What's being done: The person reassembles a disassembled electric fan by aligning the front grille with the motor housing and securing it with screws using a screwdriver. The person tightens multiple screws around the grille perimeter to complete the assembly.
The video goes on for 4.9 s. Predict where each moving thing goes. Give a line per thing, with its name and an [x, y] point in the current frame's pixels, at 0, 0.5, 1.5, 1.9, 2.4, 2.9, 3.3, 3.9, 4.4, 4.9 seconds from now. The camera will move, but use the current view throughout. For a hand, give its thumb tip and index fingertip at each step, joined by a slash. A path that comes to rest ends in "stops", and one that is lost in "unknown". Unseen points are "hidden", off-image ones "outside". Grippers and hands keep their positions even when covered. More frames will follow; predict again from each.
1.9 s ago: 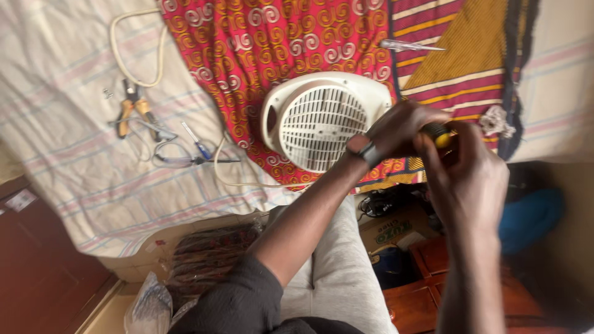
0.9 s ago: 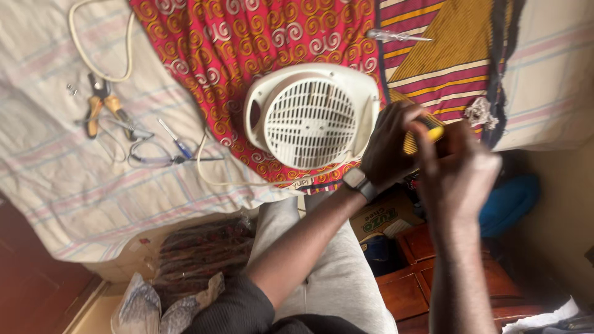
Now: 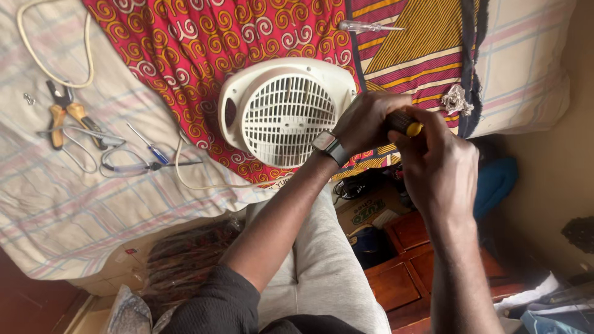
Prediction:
yellow and black screwdriver with red shaft: [402, 122] [403, 116] [382, 113] [376, 112] [383, 113] [403, 108] [387, 113] [391, 114] [381, 112] [386, 109]
left hand: [405, 129]/[395, 116] [365, 139]/[362, 88] [341, 117]/[319, 73] [343, 124]/[325, 76] [348, 125]/[330, 81] [349, 122]/[327, 80] [348, 124]/[327, 80] [351, 130]/[331, 83] [347, 130]/[329, 86] [349, 123]/[329, 77]
right hand: [389, 132]/[409, 111] [398, 123]/[400, 105] [383, 130]/[390, 132] [393, 136]/[397, 125] [394, 123]/[400, 110] [400, 121]/[409, 106] [396, 123]/[409, 119] [402, 126]/[404, 118] [402, 134]/[393, 112] [385, 111]/[394, 121]

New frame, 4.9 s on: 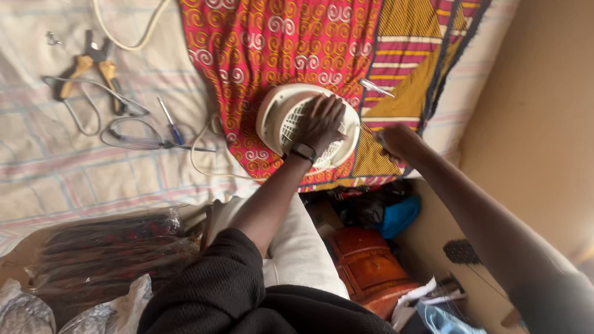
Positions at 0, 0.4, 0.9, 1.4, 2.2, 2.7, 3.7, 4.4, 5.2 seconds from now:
yellow and black screwdriver with red shaft: [376, 135] [372, 136] [380, 141] [379, 138] [396, 146] [299, 184] [269, 182] [318, 159] [332, 163]
white power cord with plug: [195, 145] [195, 145] [195, 145] [195, 145] [191, 145] [192, 153] [155, 174] [150, 170] [178, 65]
left hand: [346, 140]/[343, 106] [346, 140]/[342, 106] [350, 141]/[345, 107] [351, 139]/[345, 105] [238, 125]/[235, 113] [202, 167]/[200, 161] [152, 209]/[154, 191] [138, 185]/[144, 179] [156, 49]/[143, 42]
right hand: [376, 136]/[378, 144] [377, 151]/[381, 142] [383, 142]/[388, 125] [377, 149]/[377, 140] [394, 163]/[396, 144] [297, 195]/[298, 185] [268, 190]/[267, 183] [308, 165]/[314, 162] [322, 168]/[323, 162]

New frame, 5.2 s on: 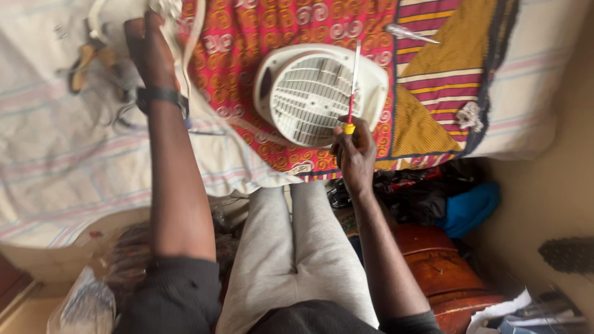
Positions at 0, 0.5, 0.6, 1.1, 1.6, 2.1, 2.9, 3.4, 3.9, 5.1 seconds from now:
yellow and black screwdriver with red shaft: [350, 121] [427, 126] [434, 113] [446, 111] [345, 164] [331, 168] [330, 163] [293, 156] [285, 155] [408, 177]
white power cord with plug: [184, 37] [173, 74] stops
small metal screw: hidden hidden hidden hidden hidden [49, 50] [61, 42] [65, 42] hidden hidden
left hand: [143, 13]/[134, 9] [283, 87]/[264, 59] [286, 89]/[265, 59] [317, 102]/[296, 62] [188, 114]/[189, 104] [61, 56]/[45, 38] [61, 46]/[53, 46] [63, 45]/[55, 45] [13, 41]/[2, 44] [329, 141]/[331, 135]
right hand: [337, 128]/[340, 121] [438, 143]/[455, 135] [446, 130]/[464, 126] [467, 121]/[469, 104] [345, 130]/[360, 97] [323, 137]/[329, 117] [320, 133]/[330, 119] [268, 141]/[277, 127] [263, 142]/[271, 130] [457, 182]/[448, 174]

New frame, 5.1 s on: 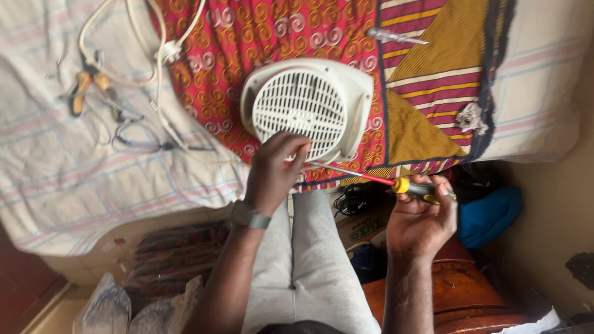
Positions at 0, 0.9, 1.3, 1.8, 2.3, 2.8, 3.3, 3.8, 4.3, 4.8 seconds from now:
yellow and black screwdriver with red shaft: [394, 184] [412, 185] [416, 188] [407, 181] [401, 178] [381, 180] [316, 220] [340, 201] [366, 127] [361, 83]
small metal screw: hidden hidden [334, 169] [318, 158] [316, 158] [301, 149] [288, 145] [305, 131] [333, 88] [325, 73]
left hand: [307, 149]/[309, 142] [343, 174]/[340, 166] [324, 160]/[333, 155] [306, 158]/[310, 150] [307, 159]/[312, 150] [294, 150]/[297, 142] [280, 145]/[288, 137] [295, 130]/[305, 128] [325, 83]/[336, 85] [330, 82]/[336, 74]
right hand: [447, 189]/[438, 181] [457, 185]/[448, 180] [464, 190]/[455, 183] [455, 186]/[445, 177] [450, 183]/[440, 174] [423, 192]/[427, 182] [320, 243]/[328, 228] [345, 231]/[354, 216] [382, 156]/[383, 130] [381, 99]/[380, 79]

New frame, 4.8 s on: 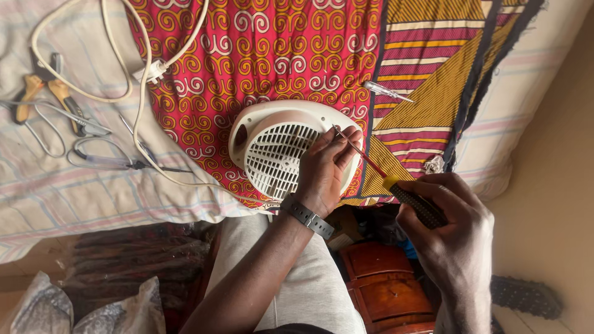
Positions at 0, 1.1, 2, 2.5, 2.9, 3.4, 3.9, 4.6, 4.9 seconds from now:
yellow and black screwdriver with red shaft: [389, 180] [369, 146] [349, 136] [346, 134] [340, 134] [317, 123] [297, 137] [317, 156] [304, 144]
small metal screw: [335, 128] [304, 113] [295, 107] [293, 106] hidden hidden hidden hidden hidden
left hand: [341, 140]/[344, 129] [339, 128]/[337, 118] [334, 123]/[338, 116] [330, 120]/[338, 115] [328, 120]/[340, 118] [330, 153]/[310, 115] [342, 141]/[331, 123] [345, 150]/[336, 137] [312, 145]/[313, 130]
right hand: [407, 202]/[408, 182] [381, 155]/[379, 135] [354, 142]/[352, 126] [348, 134]/[350, 124] [338, 134]/[341, 124] [325, 115]/[334, 124] [303, 158]/[295, 127] [319, 167]/[323, 148] [312, 153]/[332, 163]

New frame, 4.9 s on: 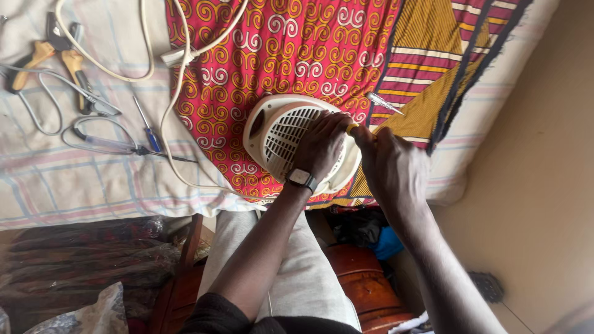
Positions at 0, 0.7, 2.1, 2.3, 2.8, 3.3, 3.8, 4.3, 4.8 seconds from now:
yellow and black screwdriver with red shaft: [354, 129] [342, 135] [346, 131] [346, 123] [349, 127] [357, 134] stops
right hand: [361, 137]/[376, 148] [349, 150]/[357, 133] [348, 154]/[344, 135] [346, 126]/[353, 124] [347, 132]/[355, 118] [360, 142]/[375, 134] [358, 151]/[361, 135] [361, 156]/[367, 139] [354, 152]/[368, 136]

